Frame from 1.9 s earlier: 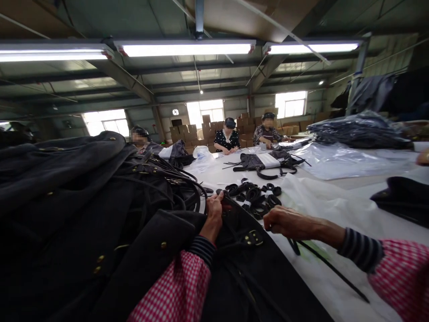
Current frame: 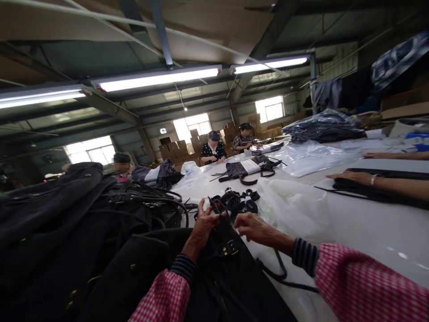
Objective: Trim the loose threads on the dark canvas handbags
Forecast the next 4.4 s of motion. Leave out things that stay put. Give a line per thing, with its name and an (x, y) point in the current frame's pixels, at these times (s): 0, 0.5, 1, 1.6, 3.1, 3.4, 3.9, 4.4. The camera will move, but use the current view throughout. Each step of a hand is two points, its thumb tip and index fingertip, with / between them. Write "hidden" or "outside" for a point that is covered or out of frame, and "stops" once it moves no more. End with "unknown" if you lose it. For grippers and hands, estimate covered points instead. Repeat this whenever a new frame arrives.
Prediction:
dark canvas handbag with drawstring: (221, 277) (222, 267) (225, 313) (222, 295) (221, 308) (227, 302) (228, 309) (228, 314)
left hand: (219, 217)/(204, 198) (218, 219)/(208, 201) (227, 251)/(242, 242) (227, 257)/(236, 256) (222, 263)/(230, 265) (222, 264)/(231, 265) (221, 262)/(234, 261) (226, 271)/(239, 270)
right hand: (240, 236)/(234, 233) (221, 190)/(220, 181) (257, 269)/(254, 270) (261, 268)/(260, 278) (253, 224)/(234, 225) (260, 189)/(258, 172) (278, 248)/(277, 255) (287, 280)/(292, 293)

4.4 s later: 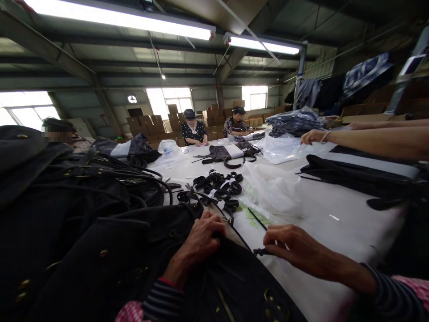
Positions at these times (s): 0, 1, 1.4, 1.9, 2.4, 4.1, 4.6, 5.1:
dark canvas handbag with drawstring: (214, 277) (203, 271) (205, 278) (206, 277) (214, 283) (201, 276) (203, 258) (206, 275)
left hand: (213, 243)/(225, 242) (210, 266)/(226, 262) (208, 263)/(225, 262) (210, 262)/(225, 261) (211, 259)/(225, 258) (212, 266)/(227, 262) (208, 256)/(223, 255) (213, 257)/(226, 261)
right hand: (267, 245)/(270, 254) (284, 218)/(286, 223) (289, 226)/(294, 232) (312, 212)/(323, 225) (394, 223)/(405, 233) (232, 204)/(232, 210) unknown

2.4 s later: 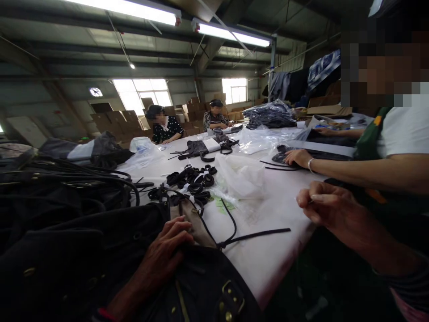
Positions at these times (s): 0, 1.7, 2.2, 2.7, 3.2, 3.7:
dark canvas handbag with drawstring: (178, 273) (164, 270) (168, 253) (169, 268) (159, 270) (162, 276)
coiled black strap with white paper band: hidden hidden hidden hidden (189, 186) (192, 163)
left hand: (176, 252)/(190, 248) (175, 259)/(190, 252) (173, 250)/(188, 246) (177, 250)/(189, 251) (167, 258)/(174, 252) (170, 250)/(180, 251)
right hand: (310, 196)/(317, 202) (196, 198)/(196, 203) unknown

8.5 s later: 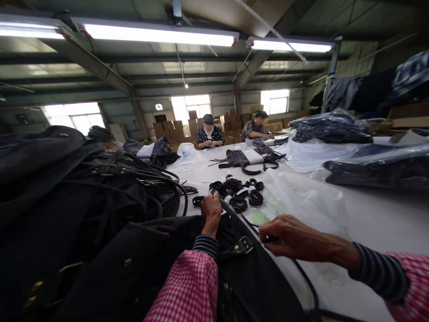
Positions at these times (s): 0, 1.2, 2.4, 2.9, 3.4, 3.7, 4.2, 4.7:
dark canvas handbag with drawstring: (231, 273) outside (241, 321) outside outside outside outside (238, 321)
left hand: (216, 191)/(220, 200) (263, 267)/(274, 256) (295, 286)/(286, 292) (289, 279)/(290, 283) (257, 254)/(262, 249) (247, 249)/(254, 244) (258, 263)/(280, 257) (288, 305)/(306, 311)
right hand: (271, 246)/(271, 251) (294, 273)/(286, 274) (364, 293)/(362, 295) (318, 321)/(301, 295) (300, 291)/(301, 293) (308, 290)/(305, 291) (303, 275)/(289, 266) (261, 221)/(256, 224)

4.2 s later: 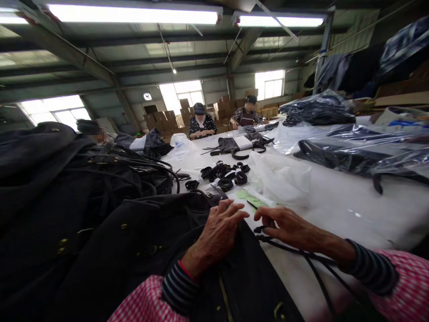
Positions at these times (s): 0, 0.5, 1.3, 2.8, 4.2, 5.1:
dark canvas handbag with drawstring: (218, 268) (217, 263) (217, 260) (213, 275) (207, 280) (218, 289)
left hand: (233, 225)/(250, 219) (252, 249)/(264, 250) (228, 228)/(238, 227) (212, 259)/(213, 262) (217, 258)/(212, 255) (216, 300)/(230, 270)
right hand: (267, 229)/(258, 225) (240, 196)/(237, 199) (239, 224)/(235, 223) (232, 227)/(226, 218) (228, 232)/(221, 231) (235, 237)/(227, 234)

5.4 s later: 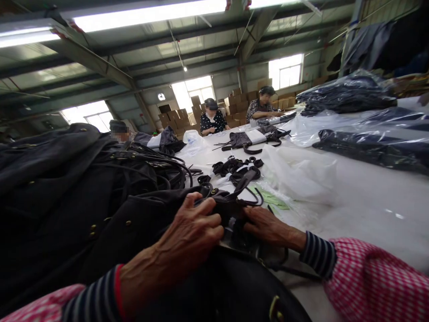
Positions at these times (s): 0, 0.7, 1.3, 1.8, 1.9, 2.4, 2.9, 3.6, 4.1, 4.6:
dark canvas handbag with drawstring: (225, 273) (218, 274) (223, 270) (219, 241) (218, 239) (221, 252) (225, 260) (223, 257) (226, 260) (224, 268)
coiled black strap with white paper band: (233, 225) (276, 243) hidden hidden hidden (265, 227) (279, 243) stops
left hand: (218, 235)/(216, 244) (206, 251)/(222, 252) (229, 236)/(227, 253) (215, 228)/(220, 227) (219, 227)/(222, 229) (223, 226)/(224, 228) (224, 226)/(227, 228) stops
right hand: (246, 227)/(244, 225) (294, 242)/(298, 250) (232, 236)/(233, 236) (229, 230)/(230, 230) (229, 230)/(230, 229) (248, 229)/(244, 222) (277, 240)/(262, 229) (264, 201)/(264, 201) (274, 166)/(280, 168) (267, 197)/(273, 201)

